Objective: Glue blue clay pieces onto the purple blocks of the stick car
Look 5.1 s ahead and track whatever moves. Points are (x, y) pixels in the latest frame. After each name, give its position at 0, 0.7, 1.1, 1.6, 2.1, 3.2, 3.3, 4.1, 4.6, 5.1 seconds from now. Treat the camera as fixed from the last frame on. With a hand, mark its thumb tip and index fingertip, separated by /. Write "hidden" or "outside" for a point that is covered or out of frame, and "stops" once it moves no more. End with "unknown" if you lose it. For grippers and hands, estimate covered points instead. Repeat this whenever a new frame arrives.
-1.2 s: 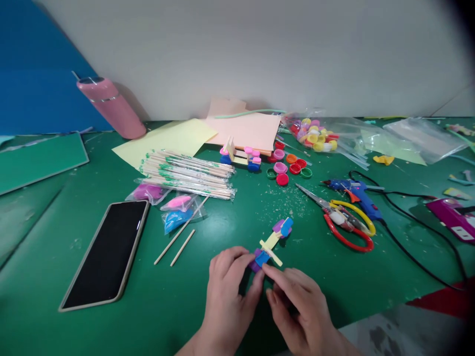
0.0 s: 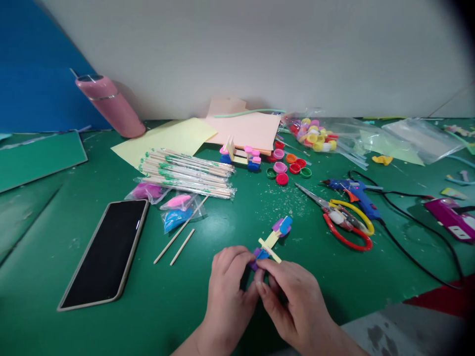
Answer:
left hand: (256, 268)/(259, 262) (255, 268)/(260, 263) (257, 266)/(261, 257) (258, 264)/(260, 257) (258, 267)/(261, 255) (247, 258)/(248, 239) (246, 257)/(247, 239) (242, 251)/(254, 247) (244, 248)/(256, 246) (244, 247)/(256, 247)
right hand: (263, 285)/(256, 265) (285, 281)/(278, 277) (284, 280)/(278, 277) (283, 280)/(276, 277) (283, 280)/(275, 277) (275, 264)/(270, 224) (272, 263)/(266, 227) (262, 256)/(252, 240) stops

